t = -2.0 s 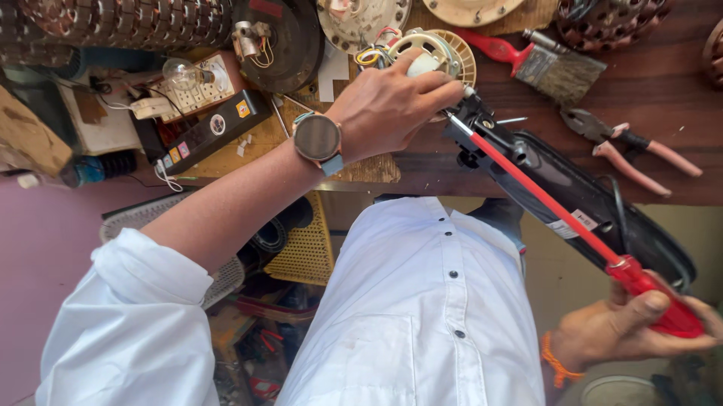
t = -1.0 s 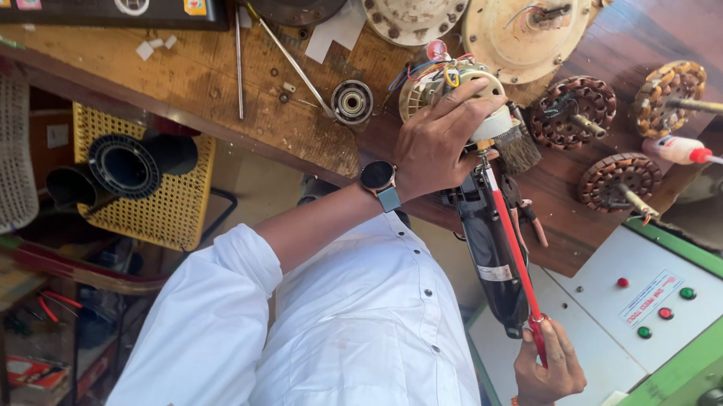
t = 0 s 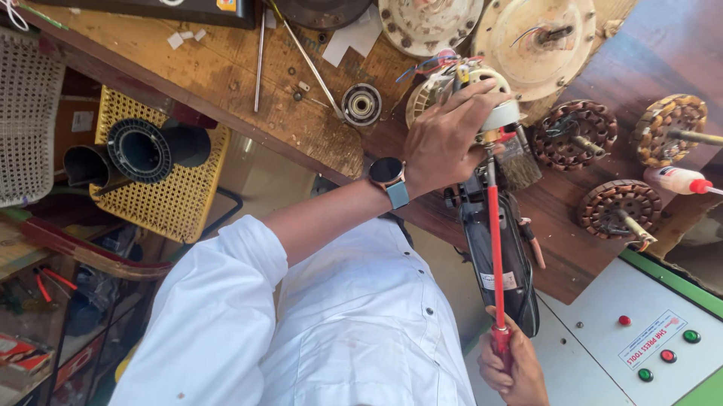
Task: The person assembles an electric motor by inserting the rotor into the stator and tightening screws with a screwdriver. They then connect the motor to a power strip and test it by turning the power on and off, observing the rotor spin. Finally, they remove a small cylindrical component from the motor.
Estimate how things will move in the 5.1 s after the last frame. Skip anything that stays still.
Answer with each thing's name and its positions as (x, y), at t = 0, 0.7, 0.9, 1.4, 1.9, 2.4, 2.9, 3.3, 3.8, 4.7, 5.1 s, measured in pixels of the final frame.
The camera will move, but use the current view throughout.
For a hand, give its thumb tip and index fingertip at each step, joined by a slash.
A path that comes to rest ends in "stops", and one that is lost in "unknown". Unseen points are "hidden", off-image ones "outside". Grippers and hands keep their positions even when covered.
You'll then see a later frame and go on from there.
long red screwdriver: (497, 265) (501, 267) (512, 254) (522, 272) (545, 244) (538, 244) (531, 228) (563, 239) (539, 218) (541, 245) (531, 207)
fan motor with black stand: (474, 175) (480, 182) (480, 185) (484, 168) (479, 161) (477, 163) (482, 162) (480, 164) (473, 146) (479, 150) (458, 165)
left hand: (498, 145)/(505, 93) (502, 153)/(501, 104) (503, 156)/(501, 106) (509, 144)/(505, 96) (502, 141)/(503, 88) (498, 143)/(501, 94) (506, 143)/(501, 96) (506, 139)/(502, 94) (500, 125)/(503, 81) (504, 125)/(512, 82) (488, 141)/(483, 92)
right hand: (518, 338)/(486, 311) (526, 313)/(494, 293) (522, 316)/(522, 282) (539, 297)/(509, 293) (553, 264)/(556, 240) (549, 259)/(536, 245) (541, 247)/(533, 228) (557, 236)/(562, 215) (549, 229)/(542, 220) (546, 204)/(528, 234) (541, 217)/(531, 226)

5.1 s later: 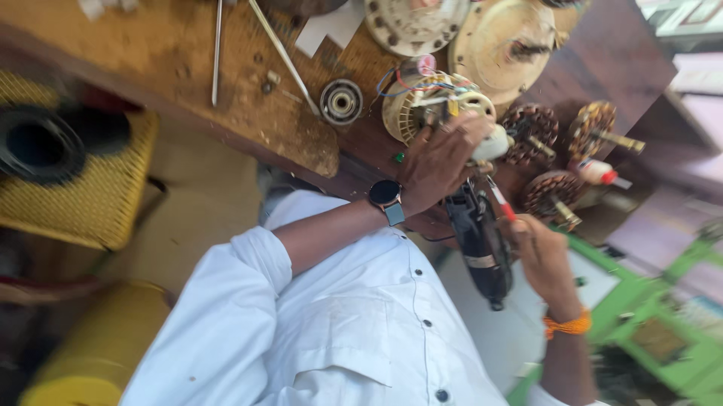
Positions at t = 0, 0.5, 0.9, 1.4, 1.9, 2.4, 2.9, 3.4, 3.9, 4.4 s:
long red screwdriver: (508, 214) (510, 239) (493, 218) (489, 272) stops
fan motor with black stand: (461, 186) (460, 199) (467, 196) (475, 203) (472, 203) (459, 153) (456, 150) (520, 193) (606, 250) (585, 222)
cream round slotted plastic cover: (412, 111) (412, 111) (412, 111) (412, 111) (412, 111) (412, 111) (412, 111) (412, 111) (435, 133) (442, 159)
left hand: (486, 165)/(489, 124) (446, 170)/(470, 146) (451, 169)/(470, 141) (466, 172)/(481, 142) (466, 168)/(489, 141) (410, 174)/(412, 149) (356, 153)/(354, 143) (349, 148)/(350, 139) (403, 156)/(405, 144) (407, 204)/(408, 191)
right hand: (518, 224)/(504, 228) (512, 245)/(506, 244) (492, 225)/(495, 227) (515, 295)/(523, 288) (503, 269)/(515, 253) (436, 192)/(463, 163) (433, 177)/(464, 154) (484, 206)/(506, 191) (555, 272)/(582, 229) (527, 239)/(569, 207)

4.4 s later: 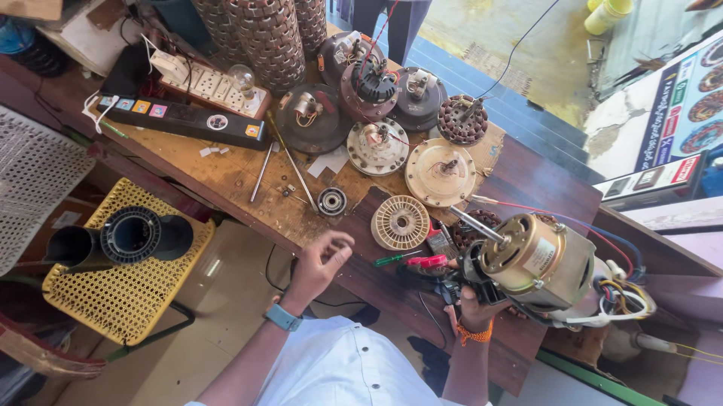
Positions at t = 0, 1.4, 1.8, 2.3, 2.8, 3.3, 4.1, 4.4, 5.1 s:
fan motor with black stand: (514, 271) (361, 296) (429, 306) (412, 281) (400, 295) (379, 295) (380, 286) (375, 301) (400, 269)
left hand: (350, 251)/(352, 243) (381, 313)/(388, 291) (376, 348)/(391, 319) (363, 326)/(379, 308) (313, 234)/(357, 195) (337, 221)/(318, 200) (337, 330)/(342, 320) (319, 299)/(329, 284) (385, 235)/(391, 227)
right hand: (465, 290)/(501, 262) (360, 340)/(409, 317) (350, 343)/(403, 309) (364, 321)/(415, 296) (363, 347)/(396, 315) (349, 343)/(388, 312) (349, 333)/(393, 306) (361, 340)/(398, 313) (388, 304)/(416, 274)

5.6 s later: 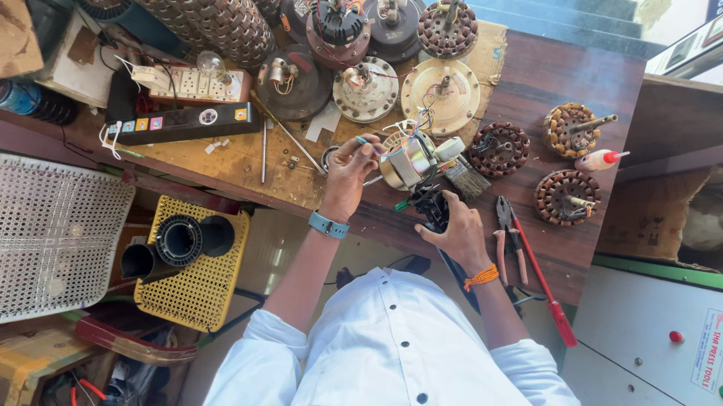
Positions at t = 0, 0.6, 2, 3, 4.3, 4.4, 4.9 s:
fan motor with black stand: (424, 183) (421, 183) (438, 179) (439, 179) (438, 178) (437, 179) (433, 174)
left hand: (368, 148)/(376, 141) (378, 176)/(381, 173) (410, 207)/(410, 208) (406, 192)/(416, 197) (451, 189)/(448, 180) (451, 189)/(447, 180) (453, 182)/(447, 175)
right hand: (419, 229)/(445, 192) (412, 231)/(443, 189) (452, 207)/(461, 166) (467, 187)/(465, 193) (434, 217)/(456, 178) (433, 216)/(455, 179) (435, 213)/(450, 187)

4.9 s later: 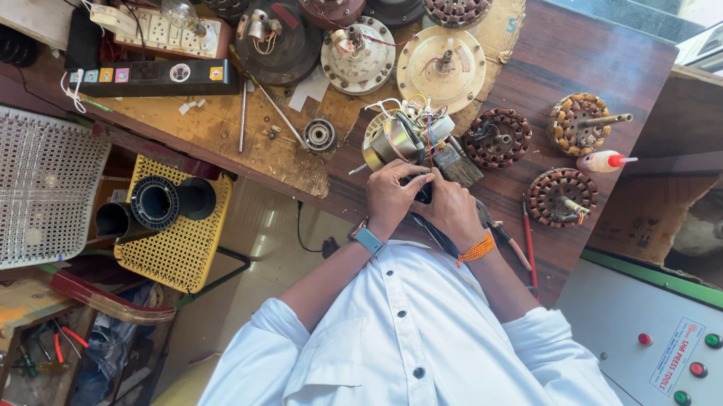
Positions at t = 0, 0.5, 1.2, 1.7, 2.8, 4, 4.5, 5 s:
fan motor with black stand: (412, 164) (414, 160) (424, 165) (479, 117) (490, 187) hidden (459, 192) (448, 213)
black power plug with cord: (299, 205) (299, 205) (299, 205) (299, 205) (299, 205) (299, 217) (132, 282) (67, 153)
left hand: (430, 176)/(425, 168) (426, 169)/(425, 162) (357, 195)/(373, 201) (329, 195)/(347, 201) (291, 321)/(306, 324) (291, 206)/(284, 196) (129, 293)/(149, 288) (89, 177)/(65, 152)
right hand: (411, 205)/(430, 178) (412, 196)/(429, 180) (422, 188)/(432, 179) (465, 162)/(471, 148) (486, 195)/(513, 171) (378, 206)/(388, 201) (460, 194)/(476, 193) (401, 222)/(417, 219)

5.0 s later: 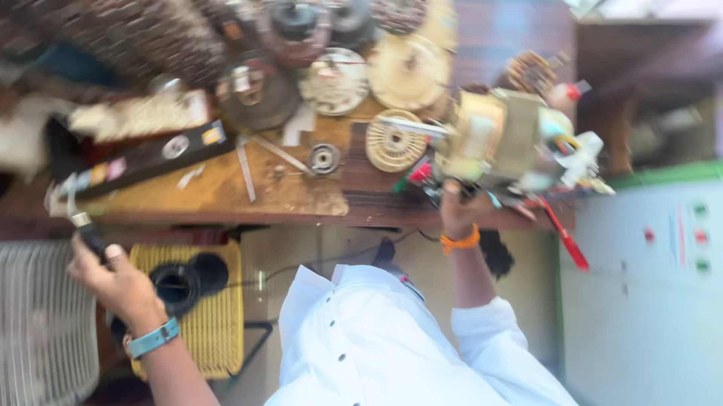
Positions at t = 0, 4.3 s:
fan motor with black stand: (491, 152) (436, 159)
left hand: (116, 256)/(83, 236) (132, 109)/(128, 98)
right hand: (451, 179)/(462, 172) (464, 130)/(474, 129)

